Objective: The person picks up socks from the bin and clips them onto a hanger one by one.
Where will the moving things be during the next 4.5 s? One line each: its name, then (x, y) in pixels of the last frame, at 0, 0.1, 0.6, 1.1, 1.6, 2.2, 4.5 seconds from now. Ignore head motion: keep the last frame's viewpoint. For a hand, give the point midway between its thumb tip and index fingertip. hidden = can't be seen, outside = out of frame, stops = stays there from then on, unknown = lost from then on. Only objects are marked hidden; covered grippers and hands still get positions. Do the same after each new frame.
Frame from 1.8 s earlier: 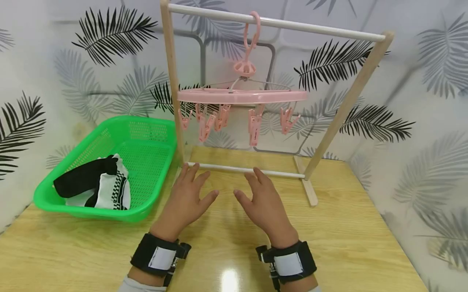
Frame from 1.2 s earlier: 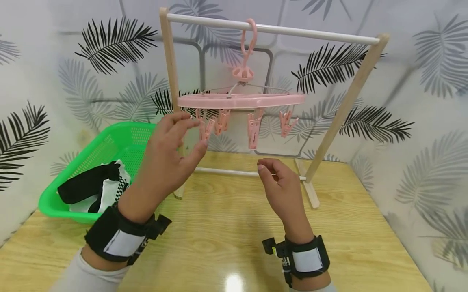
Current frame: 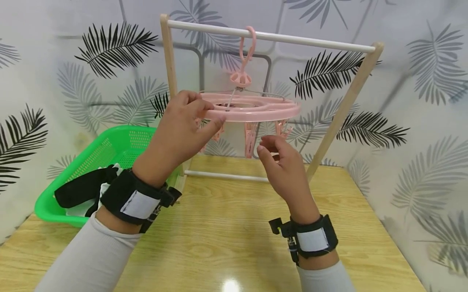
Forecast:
left hand: (221, 118) (221, 120) (218, 123) (215, 127) (213, 128) (213, 129) (132, 163)
right hand: (258, 143) (255, 140) (245, 136) (243, 139) (238, 148) (242, 146) (245, 156)

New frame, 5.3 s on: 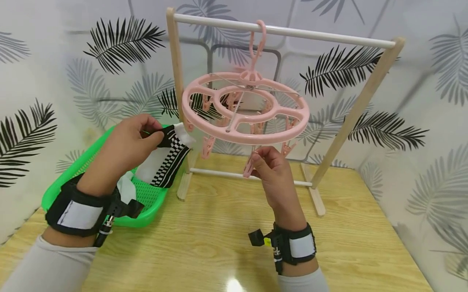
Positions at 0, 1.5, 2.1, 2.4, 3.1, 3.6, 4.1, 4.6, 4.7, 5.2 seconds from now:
black and white checkered sock: (165, 157) (225, 204) (235, 201) stops
left hand: (171, 134) (227, 175) (233, 176) (235, 176) (233, 171) (232, 164) (251, 142) (245, 138) (243, 137) (234, 136)
right hand: (253, 155) (251, 155) (248, 156) (247, 156) (243, 156) (244, 156) (237, 156) (235, 158) (234, 160) (238, 163)

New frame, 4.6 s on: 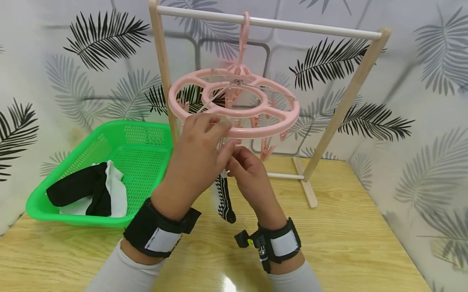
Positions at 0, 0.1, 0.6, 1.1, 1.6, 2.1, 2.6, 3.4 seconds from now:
left hand: (235, 134) (233, 134) (224, 133) (217, 130) (213, 133) (210, 135) (211, 134) (177, 124)
right hand: (226, 155) (226, 157) (229, 160) (265, 148) (254, 144) (241, 155) (241, 155) (245, 153)

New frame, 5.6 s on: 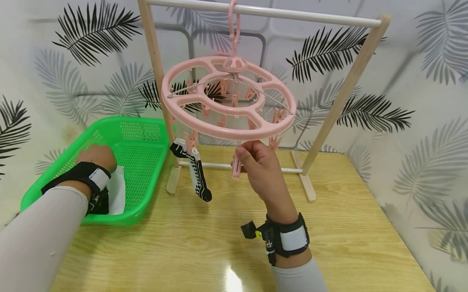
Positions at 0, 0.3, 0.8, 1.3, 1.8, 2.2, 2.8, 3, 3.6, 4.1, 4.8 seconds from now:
plain white sock: (117, 191) (122, 185) (136, 171) (138, 165) (186, 191) (211, 197) (226, 199) (226, 200) (226, 200) (226, 203) (225, 197)
left hand: (121, 162) (128, 158) (140, 147) (142, 143) (181, 164) (211, 174) (225, 174) (226, 173) (225, 177) (227, 178) (222, 173)

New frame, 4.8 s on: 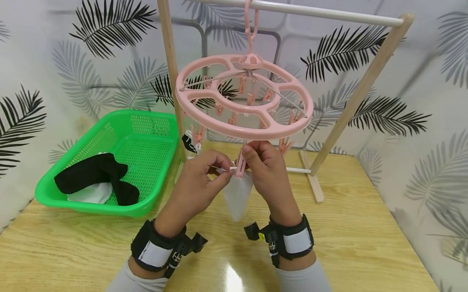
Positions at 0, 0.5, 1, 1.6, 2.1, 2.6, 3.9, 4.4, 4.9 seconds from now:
plain white sock: (237, 193) (234, 189) (233, 188) (214, 176) stops
left hand: (233, 169) (231, 166) (225, 160) (226, 153) (241, 133) (234, 129) (224, 128) (220, 130) (218, 129)
right hand: (243, 149) (239, 149) (238, 148) (236, 148) (235, 148) (232, 150) (268, 143) (253, 146) (251, 150)

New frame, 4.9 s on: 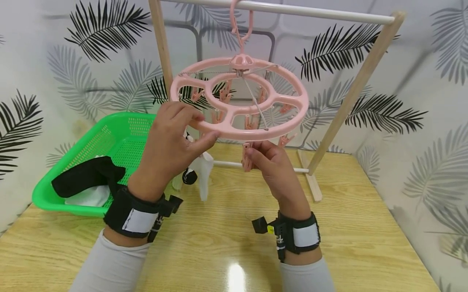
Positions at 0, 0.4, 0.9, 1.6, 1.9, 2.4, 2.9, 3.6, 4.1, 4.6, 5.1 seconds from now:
black sock: (117, 188) (117, 188) (117, 188) (117, 188) (117, 188) (117, 188) (129, 191) (153, 154) (170, 160) (215, 188) (226, 198)
left hand: (213, 130) (213, 131) (211, 128) (153, 109) (131, 151) (130, 162) (126, 156) (154, 131) (158, 130) (205, 158) (228, 171)

